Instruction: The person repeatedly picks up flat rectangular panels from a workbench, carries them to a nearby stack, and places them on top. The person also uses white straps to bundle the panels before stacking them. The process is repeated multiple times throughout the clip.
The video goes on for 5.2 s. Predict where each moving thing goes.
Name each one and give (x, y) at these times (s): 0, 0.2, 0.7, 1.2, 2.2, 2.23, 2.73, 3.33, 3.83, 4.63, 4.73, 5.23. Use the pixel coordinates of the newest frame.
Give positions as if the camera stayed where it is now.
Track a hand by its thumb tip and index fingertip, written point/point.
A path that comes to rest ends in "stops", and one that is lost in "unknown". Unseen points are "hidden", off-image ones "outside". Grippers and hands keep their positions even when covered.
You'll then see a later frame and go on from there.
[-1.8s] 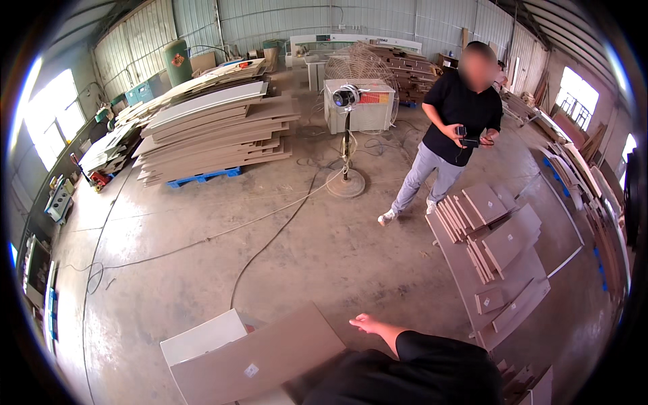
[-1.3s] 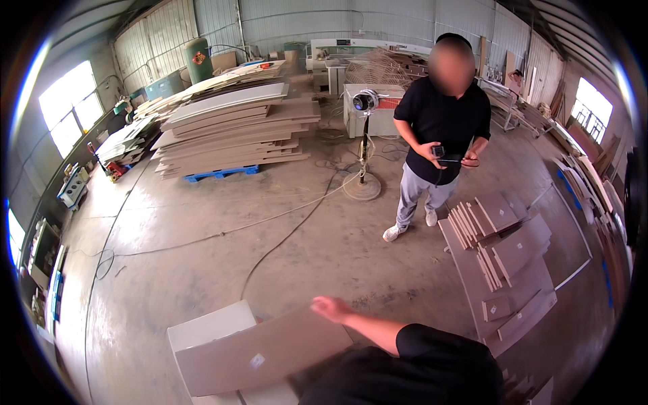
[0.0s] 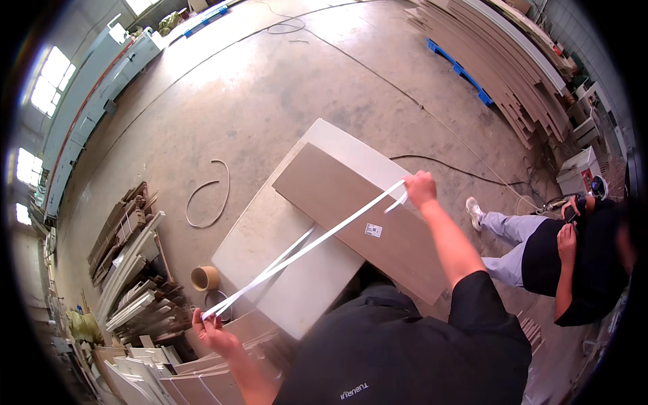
bundle of brown panels: (367, 221) (367, 221) (367, 221) (367, 221) (366, 218) (367, 219) (369, 223) (365, 227) (368, 222) (322, 188) (318, 186) (314, 181)
white plastic strap: (316, 243) (320, 229) (295, 216) (310, 222) (336, 195) (336, 195) (336, 194) (333, 196) (334, 194) (279, 157) stops
left hand: (204, 317)/(196, 308) (197, 313)/(191, 305) (208, 284)/(198, 279) (236, 273)/(227, 267) (333, 278)/(330, 267) (333, 283)/(330, 273) (326, 298)/(324, 292) (317, 298)/(314, 294) (316, 299)/(313, 296) (319, 310)/(316, 307) (317, 314)/(315, 310) (261, 299)/(267, 302)
right hand: (406, 181)/(406, 182) (410, 157)/(410, 158) (360, 163)/(360, 163) (355, 172)/(355, 172) (399, 219)/(410, 208) (399, 219)/(410, 208) (447, 246)/(464, 243) (446, 271)/(437, 278) (438, 277)/(436, 280) (382, 234)/(382, 237) (379, 231)/(380, 235) (408, 259)/(412, 257)

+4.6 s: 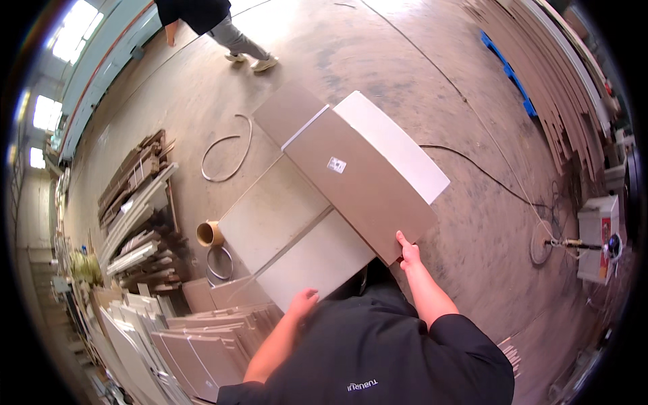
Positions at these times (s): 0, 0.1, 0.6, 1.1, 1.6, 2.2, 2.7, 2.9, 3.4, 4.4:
white plastic strap: hidden hidden (275, 261) (243, 290) (330, 222) (342, 188) (343, 198) (360, 195) stops
left hand: (318, 297)/(316, 292) (315, 299)/(314, 295) (262, 270)/(267, 274) (205, 293)/(201, 287) (253, 282)/(249, 268) (214, 279)/(195, 269) (263, 257)/(243, 248) (303, 240)/(290, 224) (364, 249)/(357, 237) (359, 334)/(353, 330)
right hand: (400, 233)/(399, 235) (397, 229)/(397, 232) (420, 266)/(425, 264) (349, 252)/(344, 239) (387, 186)/(382, 184) (406, 140)/(403, 137) (394, 162)/(395, 159) (415, 179)/(416, 176) (421, 214)/(427, 210) (407, 206)/(406, 212)

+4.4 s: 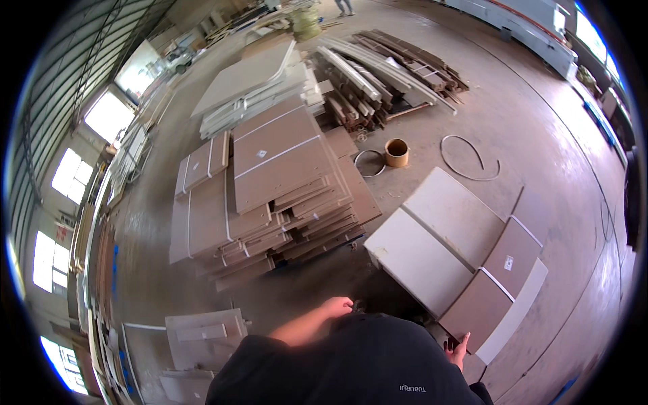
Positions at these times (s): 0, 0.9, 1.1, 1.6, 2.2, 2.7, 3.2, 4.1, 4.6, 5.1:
bundle of brown panels: (503, 271) (504, 267) (503, 272) (485, 282) (446, 332) (415, 272) (337, 180) (297, 143) (296, 140) (301, 143)
white plastic strap: (526, 230) (526, 230) (527, 231) (519, 245) (476, 295) (406, 229) (289, 142) (258, 103) (253, 98) (251, 101)
white plastic strap: (496, 283) (496, 283) (502, 283) (485, 294) (435, 360) (430, 312) (317, 176) (269, 130) stops
left hand: (351, 310)/(351, 303) (329, 292)/(330, 289) (338, 281)/(340, 278) (412, 270)/(410, 271) (440, 309)/(437, 315) (388, 265)/(394, 268) (289, 173)/(301, 177) (283, 192)/(282, 191) (274, 188)/(277, 186) (279, 186)/(281, 185)
right hand: (470, 333)/(460, 334) (466, 325)/(456, 325) (461, 328)/(453, 327) (425, 341)/(418, 342) outside (449, 382)/(444, 371) (400, 253)/(406, 255) (325, 176)/(329, 184) (318, 177)/(322, 186) (325, 175)/(332, 186)

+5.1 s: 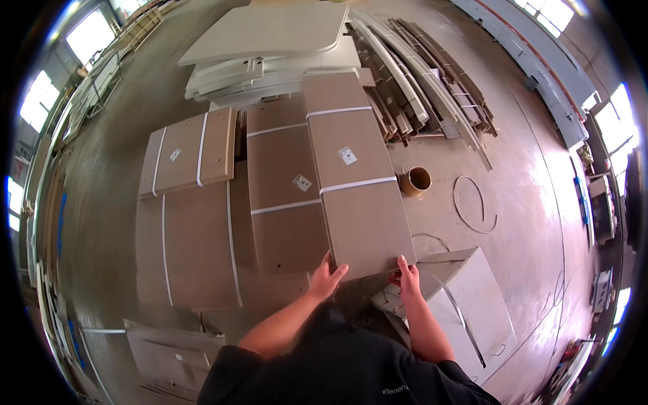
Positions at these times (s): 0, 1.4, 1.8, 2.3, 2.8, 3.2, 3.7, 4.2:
white plastic strap: (339, 110) (324, 178) hidden hidden hidden hidden hidden hidden
white plastic strap: (358, 183) (359, 221) hidden hidden hidden hidden hidden hidden
left hand: (346, 265)/(337, 251) outside outside outside outside outside outside outside
right hand: (402, 257)/(400, 264) (349, 319)/(348, 304) (314, 389)/(317, 386) (264, 399)/(267, 394) outside/(225, 401) outside/(210, 404) outside/(214, 404) outside

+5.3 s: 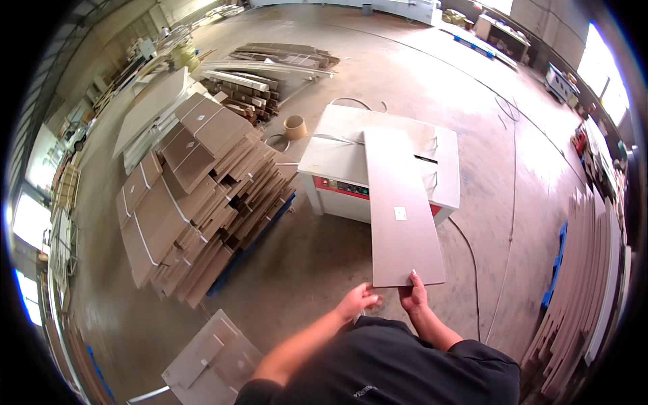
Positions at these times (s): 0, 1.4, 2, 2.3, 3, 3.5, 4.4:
long brown panel with label: (401, 205) (390, 167) stops
small stack of long brown panels: hidden outside outside outside outside outside (337, 258)
left hand: (375, 295)/(376, 286) outside outside outside outside outside (282, 267)/(291, 266)
right hand: (415, 269)/(410, 268) (281, 339)/(283, 335) (247, 390)/(250, 384) (243, 385)/(240, 376) (243, 390)/(246, 380) (250, 341)/(258, 330) (444, 280)/(440, 279)

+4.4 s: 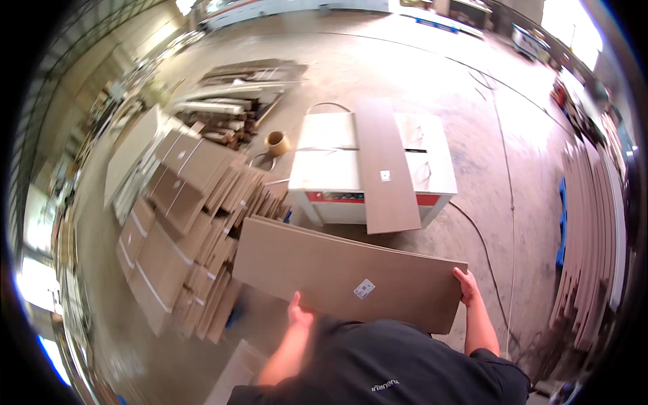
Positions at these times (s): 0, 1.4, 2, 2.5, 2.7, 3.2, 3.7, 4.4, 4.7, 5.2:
long brown panel with label: (386, 167) (386, 167) (412, 224) (416, 231) (417, 226) (416, 228) (416, 230) hidden hidden hidden
small stack of long brown panels: (349, 278) (378, 156) (389, 173) (400, 178) (401, 174) (398, 176) (400, 175) (401, 173) (404, 179) (394, 176)
left hand: (296, 292)/(304, 288) (369, 215)/(360, 214) (384, 240)/(375, 233) (388, 243)/(379, 233) (388, 241)/(373, 227) (388, 248)/(372, 235) (388, 239)/(377, 231) (390, 236)/(379, 228) (370, 274)/(367, 273) (327, 377)/(331, 374)
right hand: (457, 270)/(453, 268) (423, 202)/(428, 215) (424, 221)/(422, 231) (429, 231)/(431, 233) (428, 220)/(437, 212) (426, 225)/(435, 215) (428, 219)/(433, 220) (430, 220)/(433, 223) (433, 216)/(434, 222) (379, 233)/(379, 233)

